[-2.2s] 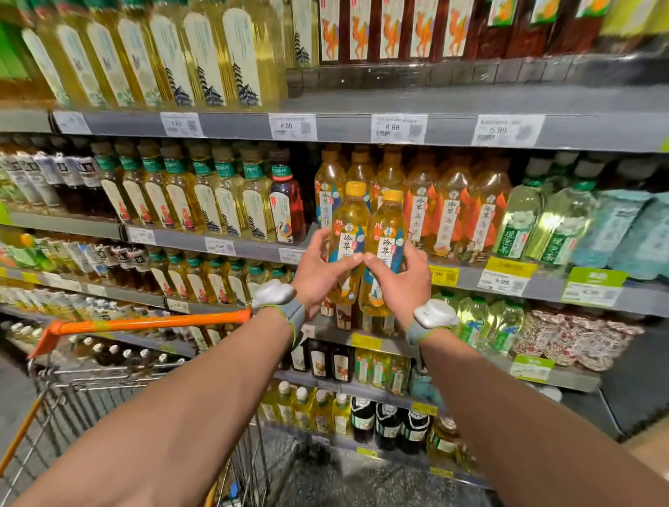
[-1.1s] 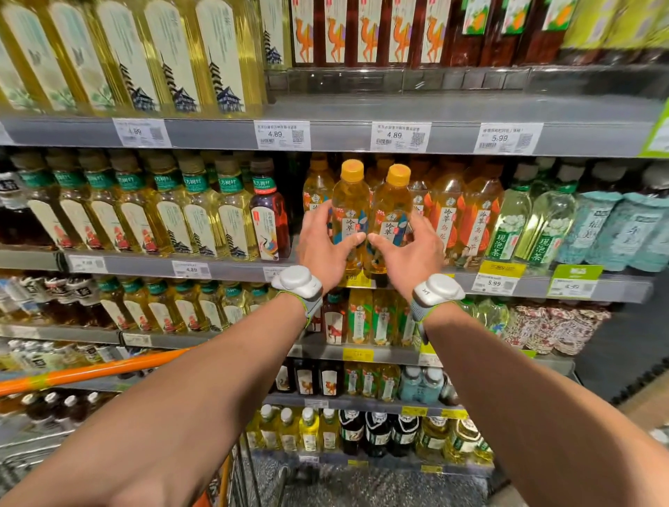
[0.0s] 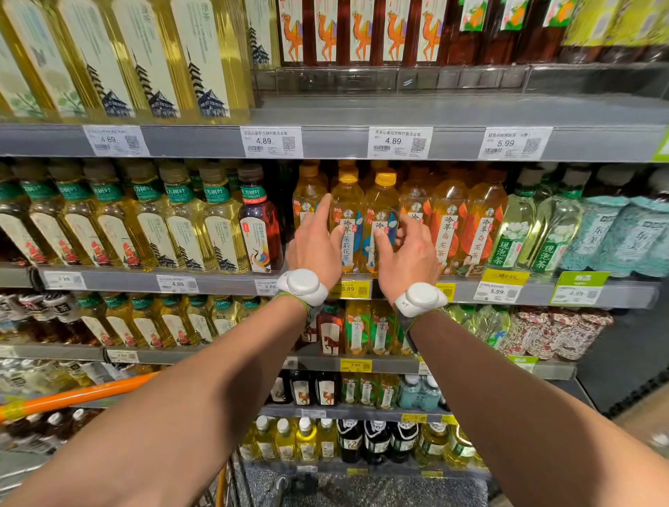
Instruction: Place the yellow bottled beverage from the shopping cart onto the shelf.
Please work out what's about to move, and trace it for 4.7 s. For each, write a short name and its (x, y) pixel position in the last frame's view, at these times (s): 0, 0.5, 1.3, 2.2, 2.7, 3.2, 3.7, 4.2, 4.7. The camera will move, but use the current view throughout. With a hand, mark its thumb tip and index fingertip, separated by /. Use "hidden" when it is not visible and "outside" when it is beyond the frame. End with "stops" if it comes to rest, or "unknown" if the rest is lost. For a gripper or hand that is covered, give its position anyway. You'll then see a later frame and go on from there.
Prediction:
yellow tea bottle with yellow cap: (308, 204) (311, 212) (315, 216) stops
left hand: (339, 222)/(325, 191) (333, 221)/(293, 202) (329, 231)/(290, 205) (135, 483)/(143, 488) outside outside outside outside outside
right hand: (379, 228)/(400, 215) (390, 223)/(397, 225) (382, 232)/(388, 244) (185, 442)/(192, 455) outside outside outside outside outside

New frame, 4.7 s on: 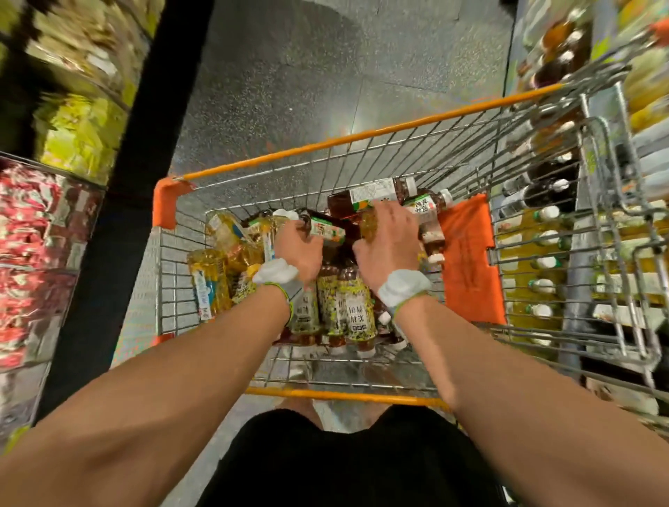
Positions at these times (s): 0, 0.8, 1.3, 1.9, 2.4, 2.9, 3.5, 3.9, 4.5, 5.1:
yellow tea bottle with yellow cap: (266, 243) (283, 282) (368, 237) outside outside hidden hidden hidden hidden hidden
yellow tea bottle with blue cap: (376, 232) (348, 245) (448, 258) outside outside hidden hidden hidden hidden hidden
left hand: (315, 237)/(304, 227) (305, 241)/(286, 228) (402, 229)/(382, 187) outside unknown
right hand: (363, 241)/(378, 203) (331, 252)/(350, 223) (420, 242)/(459, 230) outside unknown

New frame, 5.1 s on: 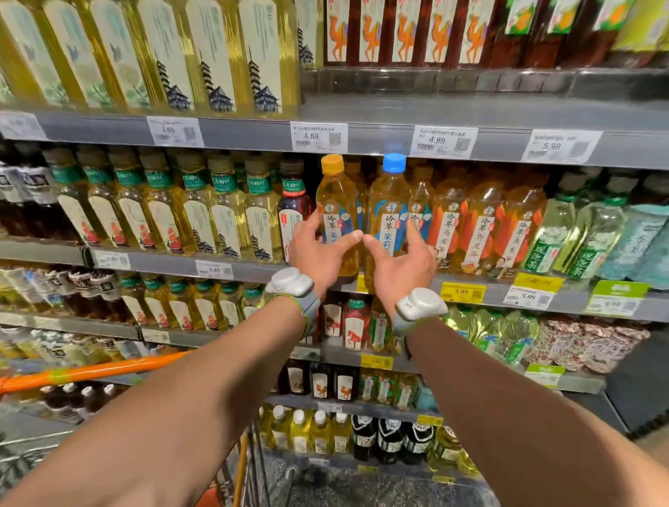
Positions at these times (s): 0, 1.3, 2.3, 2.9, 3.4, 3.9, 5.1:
yellow tea bottle with yellow cap: (338, 214) (347, 207) (350, 209) (348, 215) stops
left hand: (360, 230)/(338, 213) (356, 219)/(335, 201) (343, 234)/(337, 213) (329, 251)/(323, 239) (272, 335)/(286, 337) outside outside
right hand: (368, 233)/(409, 213) (363, 235)/(400, 226) (385, 214)/(405, 189) (363, 235)/(370, 233) (305, 322)/(311, 318) outside outside

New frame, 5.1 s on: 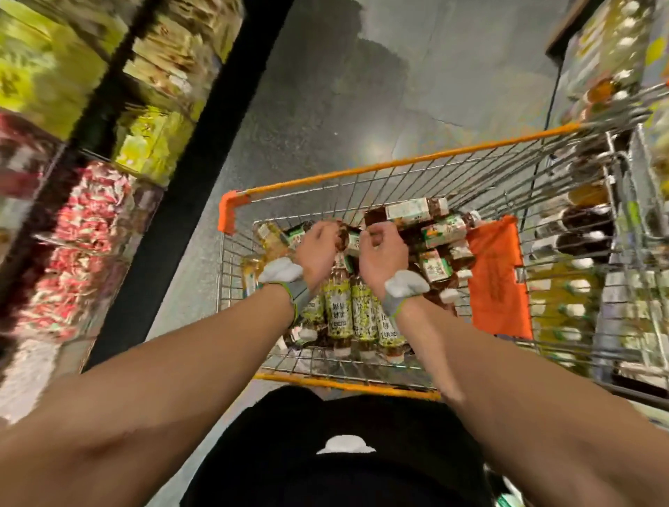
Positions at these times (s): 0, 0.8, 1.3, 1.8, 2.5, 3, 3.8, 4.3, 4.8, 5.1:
yellow tea bottle with yellow cap: (252, 275) (251, 311) (254, 312) (287, 244) (557, 342) outside hidden hidden hidden hidden
yellow tea bottle with yellow cap: (273, 240) (268, 247) (282, 266) (331, 227) (668, 313) outside hidden hidden hidden hidden
left hand: (334, 229)/(341, 232) (263, 273)/(254, 256) (280, 287)/(252, 264) (328, 225)/(298, 198) (582, 264)/(554, 277) outside outside unknown
right hand: (365, 232)/(369, 232) (276, 256)/(297, 251) (283, 276)/(298, 284) (335, 234)/(354, 237) (584, 340)/(659, 307) outside unknown

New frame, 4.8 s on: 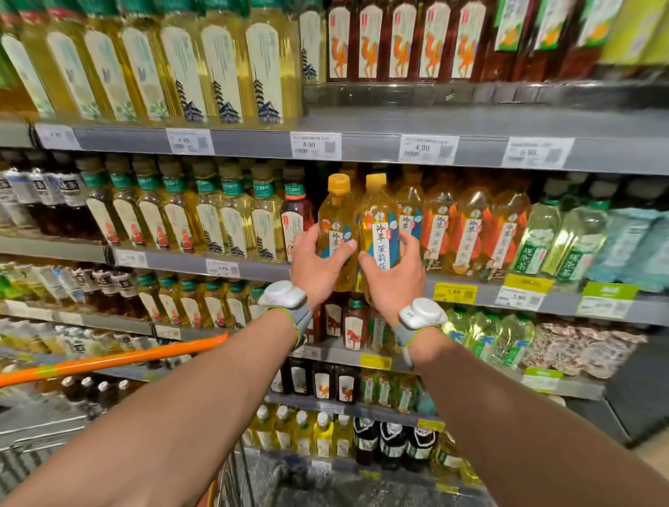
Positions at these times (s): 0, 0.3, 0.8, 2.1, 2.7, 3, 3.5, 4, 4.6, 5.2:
yellow tea bottle with yellow cap: (353, 183) (353, 183) (353, 183) (353, 183) (339, 202) (346, 206) stops
yellow tea bottle with yellow cap: (338, 230) (354, 220) (364, 213) (376, 214) stops
yellow tea bottle with yellow cap: (377, 232) (404, 223) (411, 215) (409, 221) stops
dark red tea bottle with white cap: (297, 214) (297, 214) (297, 214) (297, 214) (297, 214) (297, 214) (297, 214) (295, 213) (288, 212) (239, 223)
left hand: (353, 240)/(339, 232) (369, 230)/(355, 224) (379, 220)/(366, 216) (365, 218)/(357, 202) (351, 223)/(325, 209) (362, 234)/(342, 220) (369, 238)/(336, 220) (306, 202)/(290, 200) (295, 186)/(276, 184) (244, 189)/(225, 189)
right hand: (362, 252)/(393, 234) (380, 239)/(417, 226) (389, 235)/(431, 217) (390, 240)/(426, 223) (390, 237)/(421, 234) (400, 232)/(424, 233) (399, 231)/(410, 243) (359, 212)/(355, 219) (313, 198)/(317, 190) (295, 188)/(300, 203)

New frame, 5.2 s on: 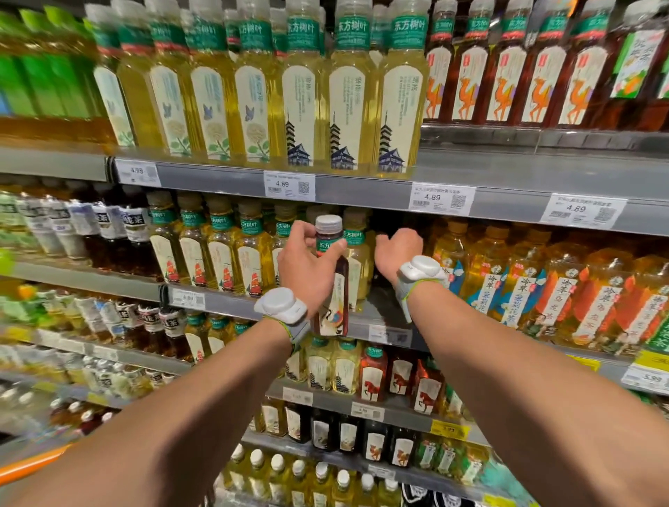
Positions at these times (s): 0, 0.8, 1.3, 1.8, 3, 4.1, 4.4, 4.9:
dark red tea bottle with white cap: (331, 277) (325, 287) (340, 281) (343, 284) (384, 264) stops
dark tea bottle with green neck band: hidden hidden (391, 263) (390, 266) (416, 245) hidden hidden hidden
left hand: (342, 240)/(320, 239) (334, 251)/(315, 247) (346, 245)/(330, 237) (350, 247)/(334, 236) (392, 239)/(372, 227) (337, 251)/(356, 243) (328, 259)/(344, 251) (337, 266)/(355, 256)
right hand: (384, 236)/(387, 252) (385, 239)/(386, 248) (396, 235)/(404, 236) (381, 237)/(403, 242) (425, 267)/(413, 255) (393, 293)/(422, 264) (389, 290)/(401, 265) (386, 299)/(411, 276)

